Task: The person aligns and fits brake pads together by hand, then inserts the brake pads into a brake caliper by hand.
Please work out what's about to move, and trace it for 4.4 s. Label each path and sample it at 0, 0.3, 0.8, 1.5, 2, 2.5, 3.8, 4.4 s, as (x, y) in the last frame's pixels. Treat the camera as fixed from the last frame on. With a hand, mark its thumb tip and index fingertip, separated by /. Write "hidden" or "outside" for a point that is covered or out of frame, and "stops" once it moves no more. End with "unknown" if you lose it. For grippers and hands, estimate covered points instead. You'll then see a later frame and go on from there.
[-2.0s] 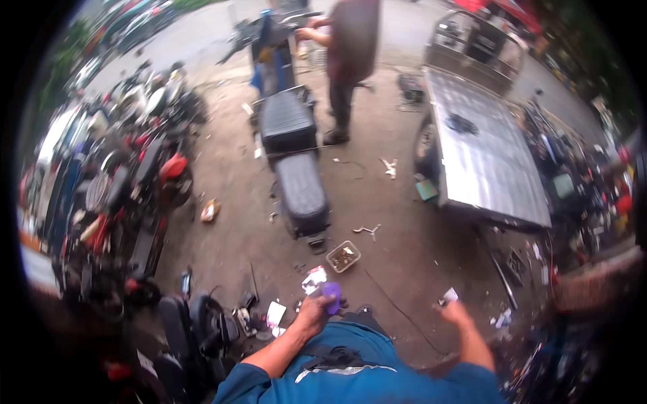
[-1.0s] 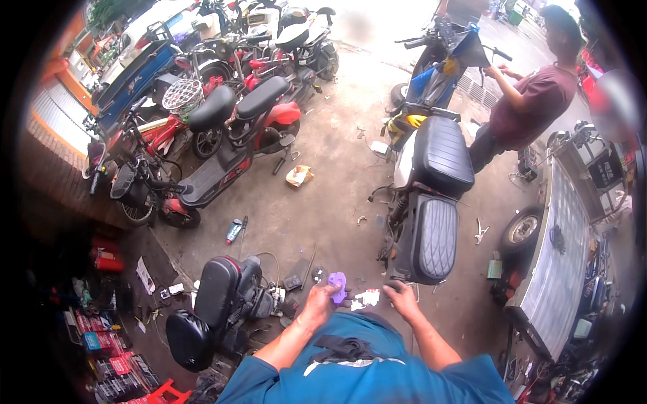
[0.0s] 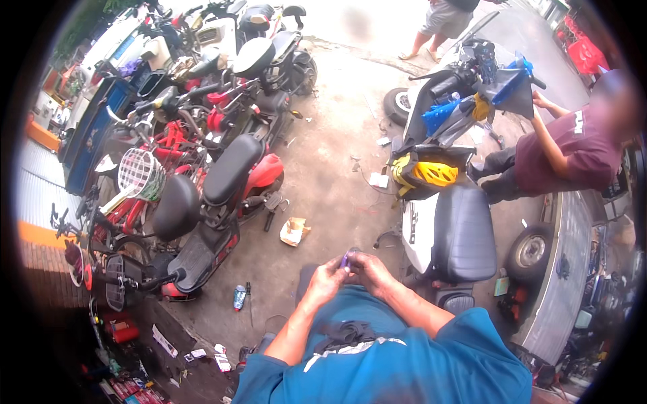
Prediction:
purple brake pad: (345, 262) (337, 200) (299, 114) (334, 59) (363, 44) (385, 47) (376, 120) (379, 126)
purple brake pad: (347, 262) (339, 199) (300, 112) (336, 58) (364, 43) (386, 46) (365, 130) hidden
left hand: (349, 270)/(349, 257) (344, 205)/(340, 197) (303, 118)/(298, 114) (337, 62)/(335, 62) (364, 45)/(368, 46) (384, 47)/(388, 48) (377, 120)/(375, 122) (379, 125)/(380, 129)
right hand: (352, 257)/(345, 261) (345, 192)/(337, 195) (300, 103)/(299, 110) (339, 52)/(336, 57) (368, 45)/(365, 46) (391, 48)/(389, 50) (370, 131)/(369, 136) (377, 143)/(377, 147)

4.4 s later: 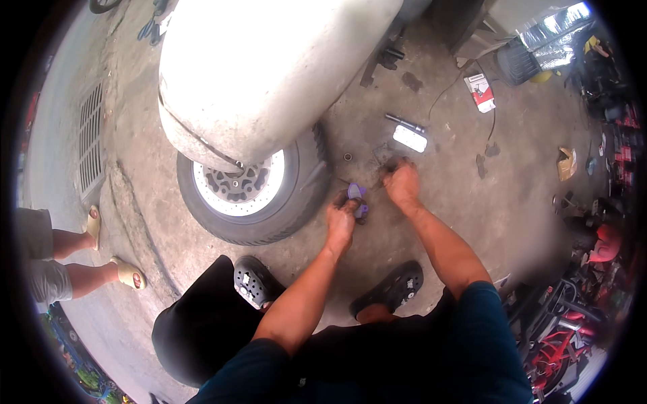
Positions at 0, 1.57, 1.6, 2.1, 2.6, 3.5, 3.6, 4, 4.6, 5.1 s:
purple brake pad: (357, 199) (398, 198) (398, 198) (393, 198) (391, 200) (406, 193) (405, 190) (403, 191) (410, 193) (413, 232)
left hand: (356, 200)/(359, 191) (397, 193)/(400, 186) (396, 193)/(400, 186) (391, 192)/(396, 187) (391, 194)/(392, 181) (403, 217)/(405, 182) (402, 214)/(402, 180) (396, 214)/(399, 181) (403, 214)/(403, 188) (393, 229)/(397, 211)
right hand: (384, 172)/(394, 163) (410, 193)/(415, 189) (409, 193)/(415, 190) (408, 191)/(409, 180) (407, 194)/(401, 190) (426, 190)/(414, 181) (425, 191)/(413, 181) (422, 193)/(411, 177) (429, 191)/(415, 180) (428, 233)/(421, 226)

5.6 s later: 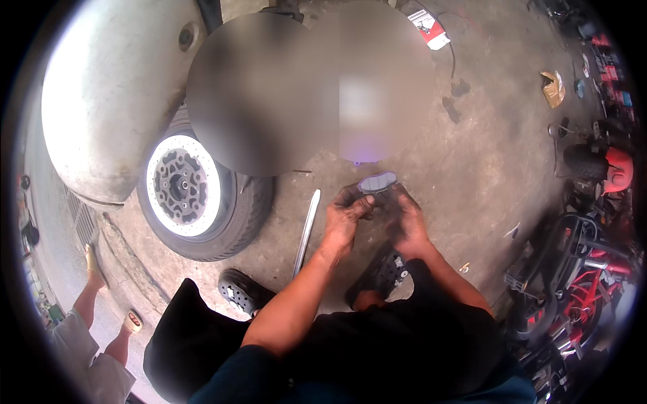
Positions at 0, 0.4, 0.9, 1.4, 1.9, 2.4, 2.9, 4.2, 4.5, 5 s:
purple brake pad: (377, 183) (375, 197) (366, 212) (393, 203) (408, 185) (404, 179) (406, 179) (387, 177) (374, 175) (370, 174)
purple brake pad: (364, 155) (364, 155) (364, 155) (364, 155) (361, 160) (358, 166) (344, 168) (376, 173) (368, 172) (365, 175)
left hand: (376, 199)/(371, 187) (357, 201)/(364, 191) (349, 208)/(358, 198) (354, 176)/(347, 163) (364, 162)/(369, 146) (371, 185)/(357, 159) (360, 187)/(360, 169) (372, 187)/(373, 168) (372, 194)/(368, 171) (371, 187)/(368, 169)
right hand: (397, 192)/(384, 185) (405, 186)/(379, 186) (375, 204)/(356, 200) (403, 197)/(380, 188) (418, 184)/(404, 172) (415, 175)/(402, 165) (418, 175)/(402, 166) (387, 183)/(388, 165) (375, 185)/(379, 166) (376, 182)/(375, 165)

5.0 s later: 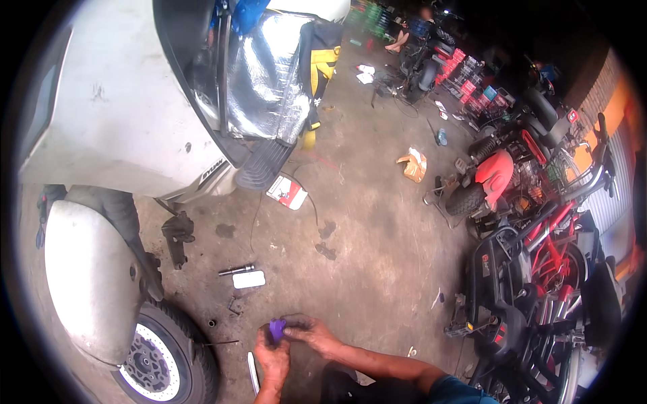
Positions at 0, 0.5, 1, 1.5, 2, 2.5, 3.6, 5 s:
purple brake pad: (280, 328) (298, 323) (285, 328) (281, 330) (266, 333) (239, 354) (187, 323) (189, 314)
purple brake pad: (276, 330) (293, 326) (281, 331) (277, 332) (262, 330) (231, 351) (179, 332) (182, 321)
dark metal brake caliper: (178, 233) (178, 233) (178, 233) (178, 233) (178, 233) (178, 233) (204, 292) (203, 292)
left hand: (285, 337)/(277, 325) (302, 334)/(293, 324) (290, 339)/(281, 330) (283, 336)/(278, 328) (267, 333)/(263, 325) (239, 353)/(235, 348) (194, 330)/(184, 330) (202, 323)/(191, 322)
right hand: (286, 332)/(282, 320) (298, 327)/(294, 317) (289, 330)/(284, 322) (279, 326)/(275, 319) (270, 289)/(267, 273) (186, 208)/(191, 199) (195, 253)/(182, 275) (197, 250)/(183, 273)

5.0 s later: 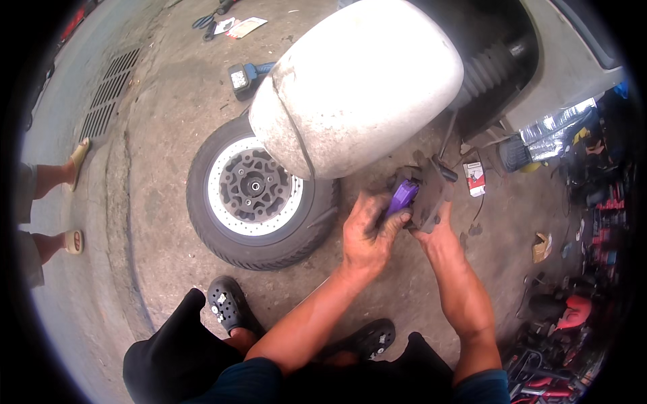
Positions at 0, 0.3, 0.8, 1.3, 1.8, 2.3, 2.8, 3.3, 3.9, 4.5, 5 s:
purple brake pad: (406, 197) (409, 197) (408, 196) (410, 196) (410, 198) (438, 203) (462, 207) (465, 217) (468, 217) (449, 214) (442, 210)
purple brake pad: (399, 197) (403, 197) (402, 195) (404, 195) (404, 199) (431, 202) (456, 208) (460, 218) (462, 218) (443, 214) (434, 210)
dark metal brake caliper: (423, 192) (424, 193) (424, 193) (423, 193) (423, 194) (453, 196) (472, 194) (474, 198) (473, 199) (457, 208) (452, 205)
left hand: (410, 213)/(399, 204) (405, 217)/(396, 204) (406, 215)/(402, 206) (406, 214)/(401, 204) (412, 212)/(405, 209) (468, 207)/(451, 172) (475, 197)/(459, 179) (477, 193)/(452, 184) (480, 192)/(452, 167) (462, 222)/(437, 183) (443, 237)/(431, 177)
right hand: (443, 160)/(411, 162) (444, 161)/(412, 165) (442, 159)/(413, 165) (444, 160)/(409, 167) (443, 159)/(409, 169) (458, 162)/(417, 160) (500, 196)/(463, 180) (484, 219)/(459, 182) (497, 226)/(454, 182) (474, 195)/(449, 181) (470, 191)/(447, 180)

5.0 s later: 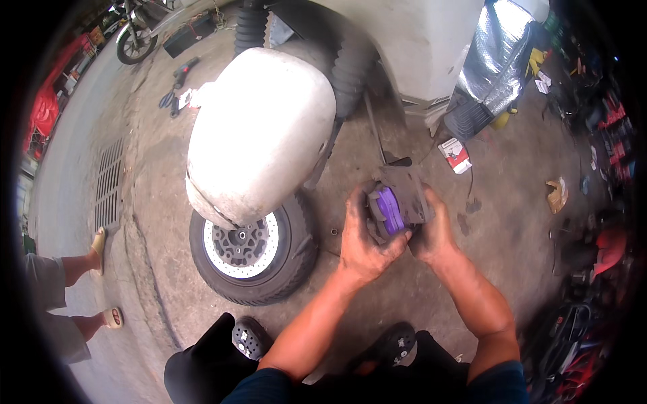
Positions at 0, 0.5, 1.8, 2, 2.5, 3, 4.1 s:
purple brake pad: (393, 209) (391, 204) (373, 198) (376, 197) (367, 189) (372, 175) (372, 172)
purple brake pad: (385, 211) (384, 207) (366, 200) (367, 199) (359, 191) (363, 178) (363, 175)
dark metal brake caliper: (401, 201) (398, 199) (383, 196) (384, 190) (380, 186) (385, 172) (384, 170)
left hand: (406, 235)/(369, 181) (409, 231)/(377, 187) (388, 233)/(347, 178) (390, 233)/(339, 184) (371, 225)/(340, 186) (361, 196)/(353, 177) (377, 214)/(341, 177)
right hand: (416, 180)/(392, 177) (418, 176)/(393, 176) (398, 166)/(374, 166) (403, 166)/(373, 166) (425, 140)/(368, 160) (407, 135)/(372, 141) (404, 141)/(370, 138)

